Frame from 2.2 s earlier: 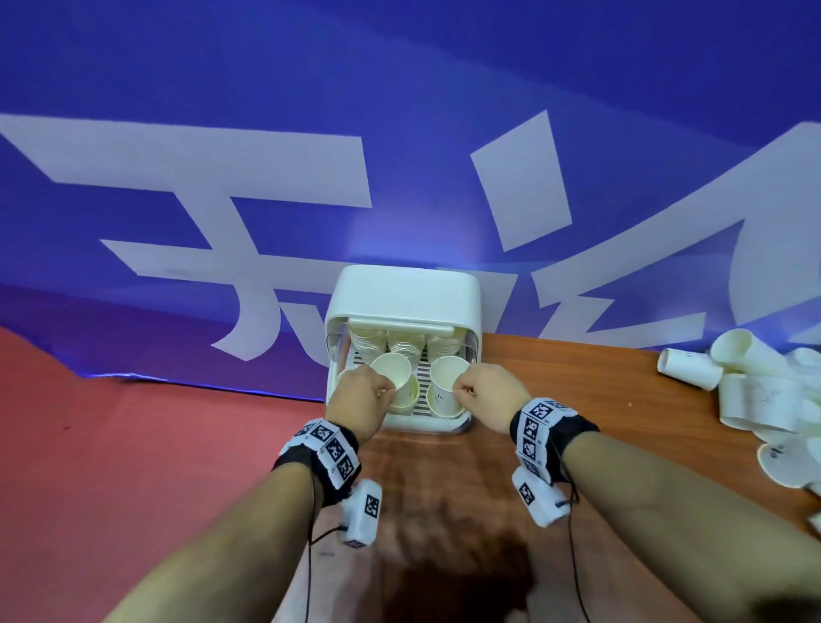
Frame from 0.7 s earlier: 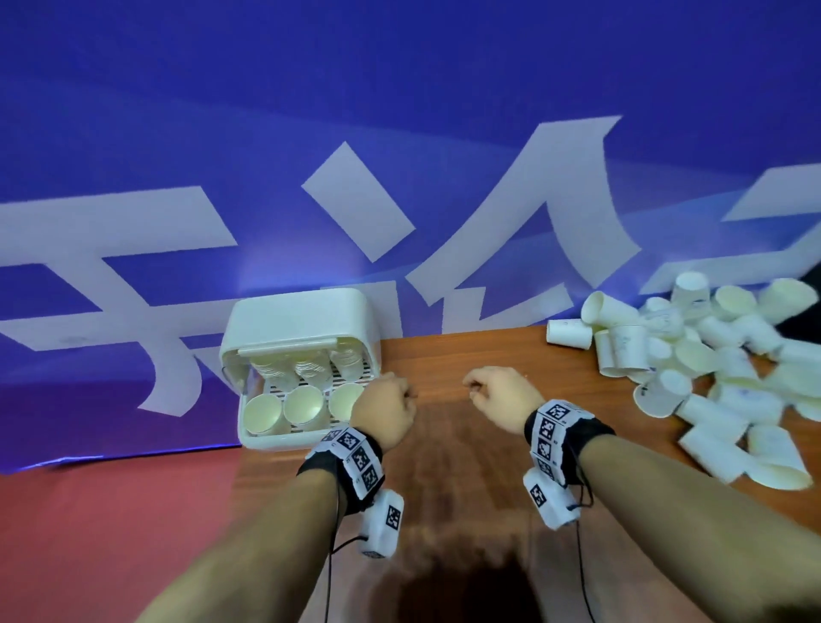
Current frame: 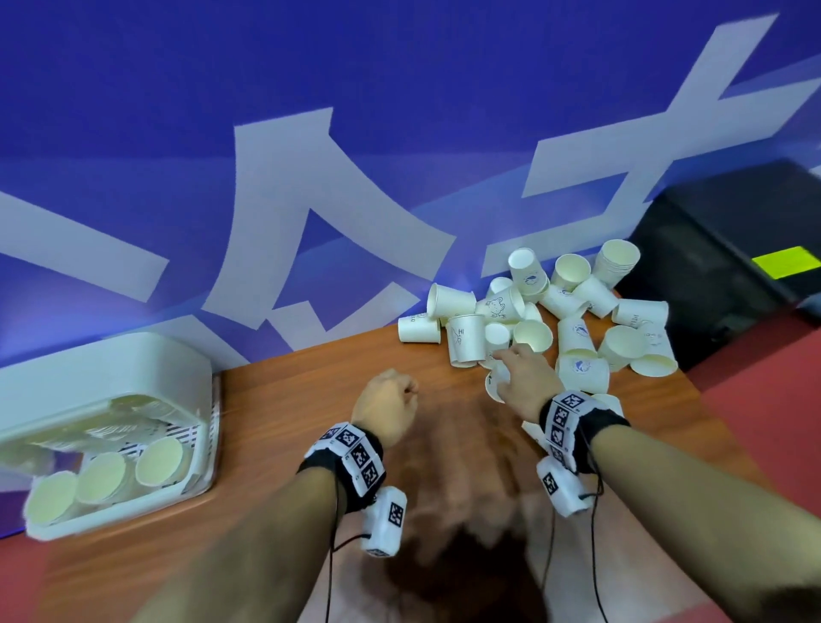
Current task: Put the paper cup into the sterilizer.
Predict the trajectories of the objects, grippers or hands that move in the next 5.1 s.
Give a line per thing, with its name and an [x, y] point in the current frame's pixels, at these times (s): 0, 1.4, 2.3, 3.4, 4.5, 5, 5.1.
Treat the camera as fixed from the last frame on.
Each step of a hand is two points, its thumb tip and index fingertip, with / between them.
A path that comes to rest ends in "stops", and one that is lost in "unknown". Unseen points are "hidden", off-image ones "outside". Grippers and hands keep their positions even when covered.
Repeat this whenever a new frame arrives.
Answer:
small paper cup with bear drawing: [468, 338] [462, 340] [236, 445] outside [52, 496] stops
large white paper cup: [499, 380] [504, 352] [281, 427] [138, 437] [157, 462] stops
left hand: [411, 393]/[417, 390] [463, 346]/[451, 339] [216, 440]/[229, 458] outside [61, 507]/[73, 509] [35, 519]/[50, 508] [42, 518]/[59, 505]
right hand: [501, 380]/[495, 353] [521, 347]/[530, 345] [277, 455]/[276, 374] [126, 471]/[135, 465] [143, 484]/[155, 436] [141, 477]/[148, 427] [151, 476]/[153, 425]

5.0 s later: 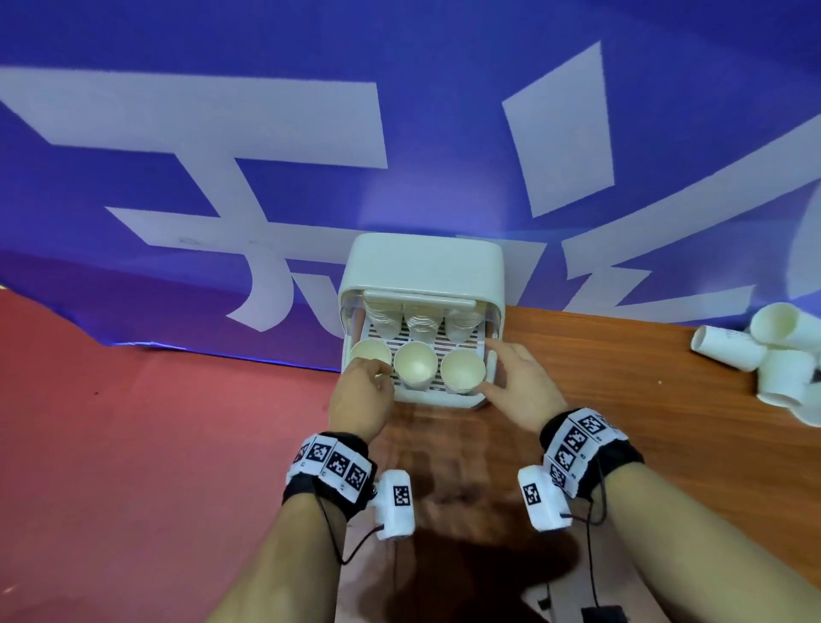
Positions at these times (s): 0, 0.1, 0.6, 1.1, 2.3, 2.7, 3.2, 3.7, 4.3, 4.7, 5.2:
paper cup with HELLO print: [785, 326] [785, 326] [785, 326] [785, 326] [790, 329] [800, 345] [704, 371] [493, 388] [363, 348] [365, 347] [369, 358]
large white paper cup: outside outside outside outside outside outside [814, 385] [577, 367] [478, 355] [467, 358] [463, 370]
left hand: [386, 377]/[391, 372] [402, 381]/[408, 375] [600, 404]/[610, 397] [816, 406]/[816, 401] [819, 360]/[812, 339] outside [709, 367]/[719, 348] [485, 398]/[492, 397] [365, 368]/[368, 364] [364, 369]/[370, 364] [377, 377]/[380, 378]
right hand: [480, 382]/[487, 337] [502, 387]/[506, 340] [725, 420]/[735, 367] outside outside outside outside [617, 382]/[618, 393] [492, 367]/[501, 377] [475, 375]/[484, 380] [467, 390]/[473, 395]

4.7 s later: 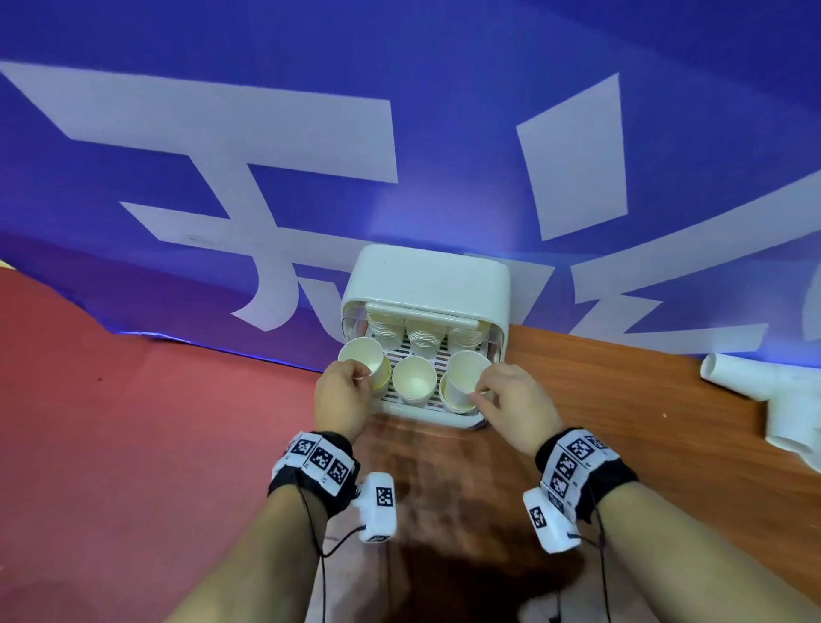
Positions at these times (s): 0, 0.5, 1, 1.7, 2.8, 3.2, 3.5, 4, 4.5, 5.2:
small printed paper cup: [740, 375] [740, 375] [740, 375] [740, 375] [740, 375] [727, 380] [723, 390] [757, 397] [605, 417] [405, 364]
large paper cup with bear drawing: outside outside outside outside outside outside outside outside [704, 417] [494, 380]
left hand: [361, 382]/[368, 377] [374, 391]/[377, 391] [434, 393]/[440, 381] [771, 428]/[773, 418] [793, 401]/[802, 395] [756, 394]/[762, 396] [736, 398]/[731, 395] [769, 394]/[762, 397] [606, 405]/[595, 411] [397, 379]/[395, 386]
right hand: [473, 397]/[482, 403] [464, 410]/[469, 416] [526, 408]/[519, 399] outside outside outside outside outside [744, 427]/[744, 434] [507, 384]/[503, 386]

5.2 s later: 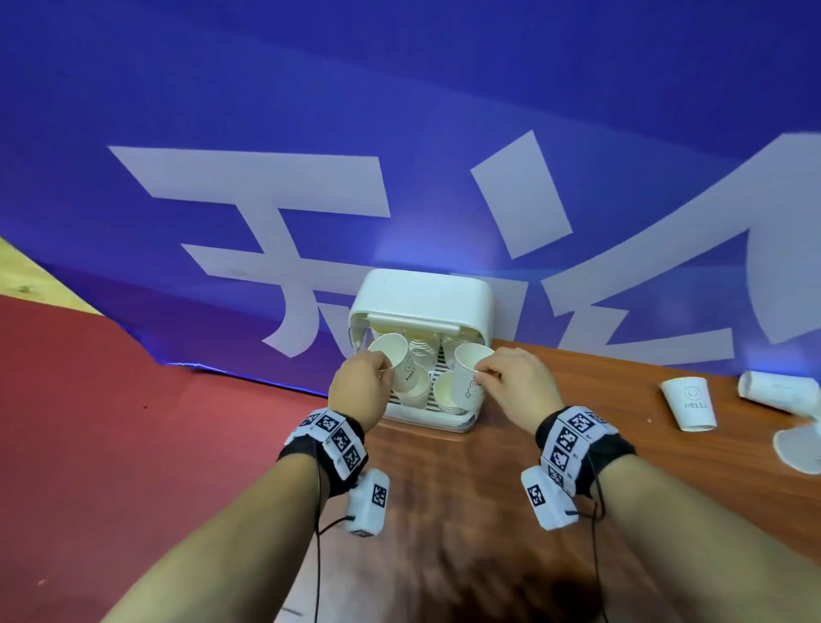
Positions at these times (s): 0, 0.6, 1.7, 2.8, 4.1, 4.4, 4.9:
small printed paper cup: [395, 360] [405, 371] [412, 381] stops
large paper cup with bear drawing: [470, 372] [450, 376] [449, 389] stops
paper cup with HELLO print: [689, 403] [689, 403] [689, 403] [689, 403] [697, 421] [714, 399] [687, 398]
paper cup with blue logo: [800, 447] [800, 447] [800, 447] [800, 447] outside outside outside
left hand: [387, 369]/[386, 376] [400, 384]/[400, 388] [509, 388]/[510, 387] [746, 420]/[737, 414] [742, 409]/[746, 397] [771, 397]/[768, 401] [737, 397]/[729, 407]
right hand: [477, 372]/[475, 375] [457, 390]/[456, 390] [588, 411]/[572, 396] outside outside outside outside

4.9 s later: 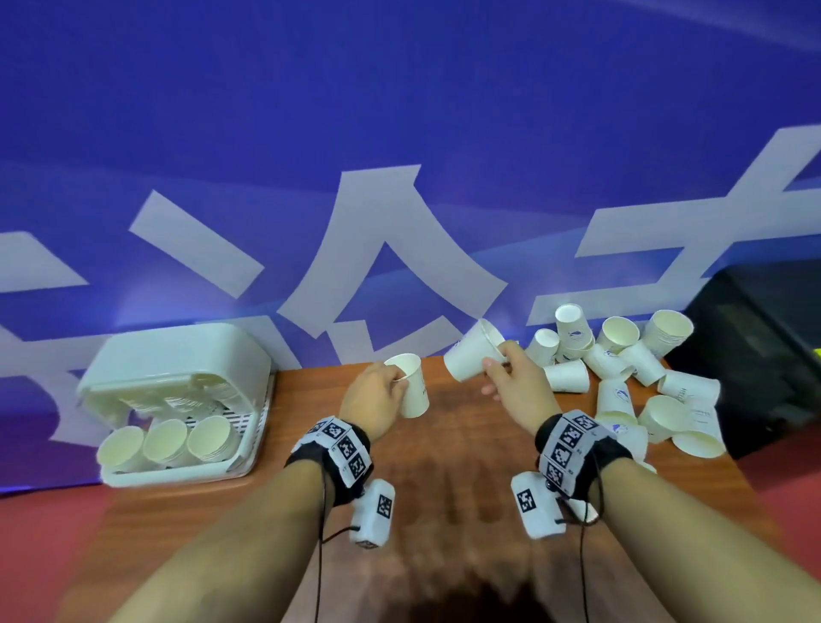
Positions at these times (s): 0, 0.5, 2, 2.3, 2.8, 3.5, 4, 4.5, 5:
paper cup with HELLO print: [409, 384] [271, 421] [110, 439] [125, 451] stops
paper cup with blue logo: [475, 351] [330, 391] [160, 432] [162, 440] stops
large paper cup with bear drawing: hidden [643, 490] [643, 490] [643, 490] [643, 490] [643, 490] [643, 490] [643, 492] [659, 465]
left hand: [402, 378]/[403, 387] [259, 420]/[266, 428] [101, 454]/[109, 452] [114, 469]/[128, 466] [121, 461]/[133, 447] [455, 452]/[454, 437] [581, 478]/[579, 461] [584, 488]/[575, 458] [585, 502]/[610, 468]
right hand: [485, 360]/[484, 361] [341, 394]/[344, 410] [152, 442]/[157, 448] [157, 453]/[164, 416] [171, 454]/[183, 411] [519, 459]/[522, 416] [664, 493]/[649, 456] [648, 520]/[623, 469] [666, 446]/[657, 453]

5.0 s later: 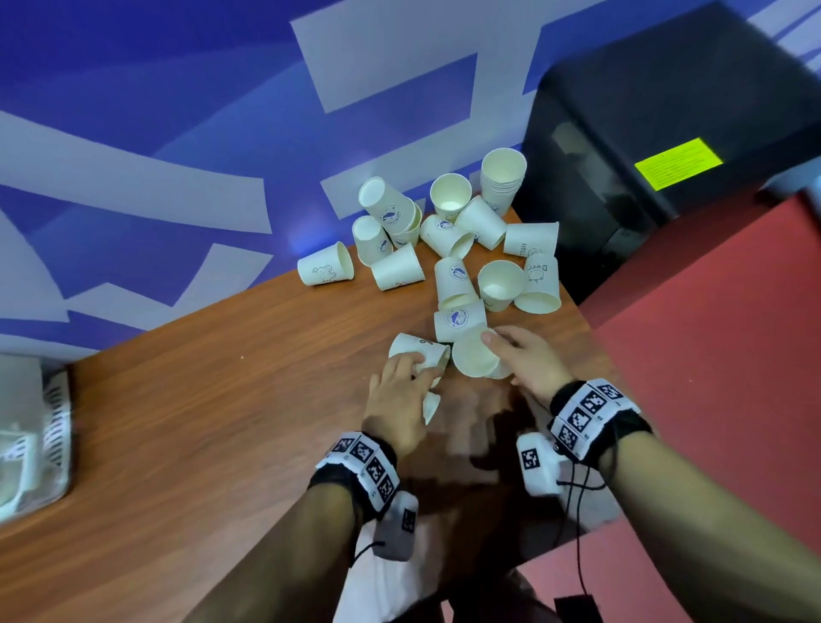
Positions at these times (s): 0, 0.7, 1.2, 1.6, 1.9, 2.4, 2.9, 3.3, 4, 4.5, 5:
small white paper cup: [425, 403] [427, 410] [408, 400] [283, 417] [113, 505] outside outside outside outside outside outside
large paper cup with bear drawing: [481, 353] [488, 362] [468, 375] [341, 375] [168, 441] outside outside outside outside stops
left hand: [413, 413]/[439, 367] [408, 436]/[441, 382] [407, 420]/[407, 407] [281, 432]/[276, 437] [100, 525]/[104, 530] outside outside outside outside outside [275, 397]/[283, 384]
right hand: [483, 331]/[484, 337] [514, 361]/[502, 357] [489, 369]/[490, 363] [375, 371]/[360, 330] [211, 424]/[194, 423] outside outside outside outside [31, 465]/[33, 444] [358, 377]/[360, 355]

